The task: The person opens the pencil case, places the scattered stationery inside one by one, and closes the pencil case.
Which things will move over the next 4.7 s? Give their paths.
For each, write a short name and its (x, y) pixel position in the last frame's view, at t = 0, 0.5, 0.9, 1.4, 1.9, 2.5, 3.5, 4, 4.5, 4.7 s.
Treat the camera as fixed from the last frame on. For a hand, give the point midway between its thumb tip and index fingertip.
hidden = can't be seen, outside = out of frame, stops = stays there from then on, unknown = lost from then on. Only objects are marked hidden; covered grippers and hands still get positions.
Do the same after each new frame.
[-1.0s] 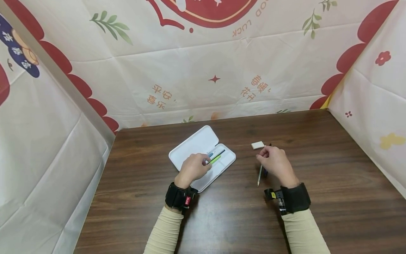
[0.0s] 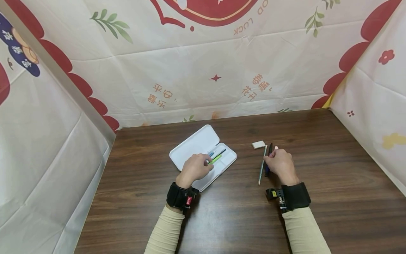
blue and black pen: (268, 159) (267, 159) (268, 159) (267, 159) (266, 158) (262, 157) (252, 156) (247, 155) (245, 154) (241, 155)
left hand: (219, 164) (219, 165) (220, 164) (218, 163) (219, 163) (219, 162) (220, 161) (222, 160) (225, 158) (227, 158)
right hand: (273, 160) (274, 161) (274, 163) (274, 163) (271, 160) (268, 158) (259, 156) (256, 156) (252, 156) (249, 157)

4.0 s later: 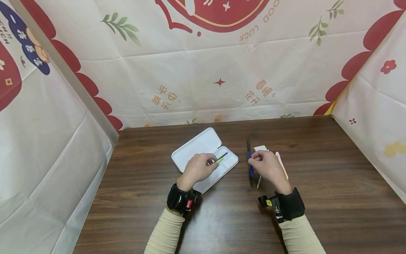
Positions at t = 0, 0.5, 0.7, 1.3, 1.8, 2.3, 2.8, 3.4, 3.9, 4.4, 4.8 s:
blue and black pen: (250, 158) (247, 157) (243, 158) (232, 162) (229, 163) (226, 163) (224, 163) (221, 163) (216, 164) (213, 163) (210, 163)
left hand: (224, 163) (227, 162) (228, 161) (233, 158) (233, 156) (234, 156) (234, 157) (231, 156) (227, 157) (225, 157) (223, 158)
right hand: (257, 160) (254, 160) (251, 161) (239, 164) (235, 165) (233, 166) (232, 166) (233, 165) (237, 163) stops

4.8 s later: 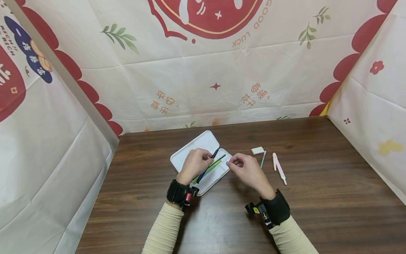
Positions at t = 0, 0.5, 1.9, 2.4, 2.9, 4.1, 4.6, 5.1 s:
right hand: (235, 164) (235, 164) (240, 162) (244, 161) (247, 163) (260, 167) (267, 169) (268, 170)

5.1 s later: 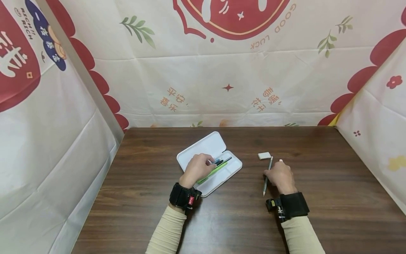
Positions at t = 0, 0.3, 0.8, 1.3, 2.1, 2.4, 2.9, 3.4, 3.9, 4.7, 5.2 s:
teal wooden pencil with white eraser tip: (268, 176) (269, 177) (267, 175) (264, 173) (259, 171) (256, 170) (247, 170) (241, 169) (239, 170) (236, 169) (236, 167)
left hand: (222, 165) (222, 165) (223, 166) (223, 166) (226, 167) (227, 167) (233, 166) (238, 168) stops
right hand: (274, 176) (275, 176) (274, 176) (270, 172) (266, 168) (262, 167) (254, 167) (248, 168) (246, 168) stops

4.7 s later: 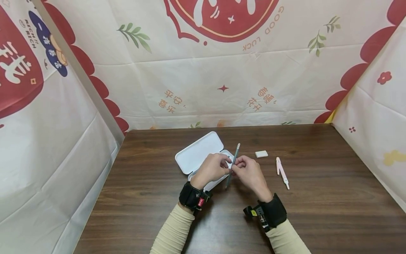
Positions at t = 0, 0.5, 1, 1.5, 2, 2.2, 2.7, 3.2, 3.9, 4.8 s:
teal wooden pencil with white eraser tip: (232, 167) (231, 165) (231, 165) (231, 165) (231, 164) (231, 164) (229, 164) (226, 163) (221, 164) (216, 162)
left hand: (237, 167) (236, 166) (237, 167) (237, 167) (235, 167) (236, 166) (235, 166) (232, 165) (228, 165) (222, 163)

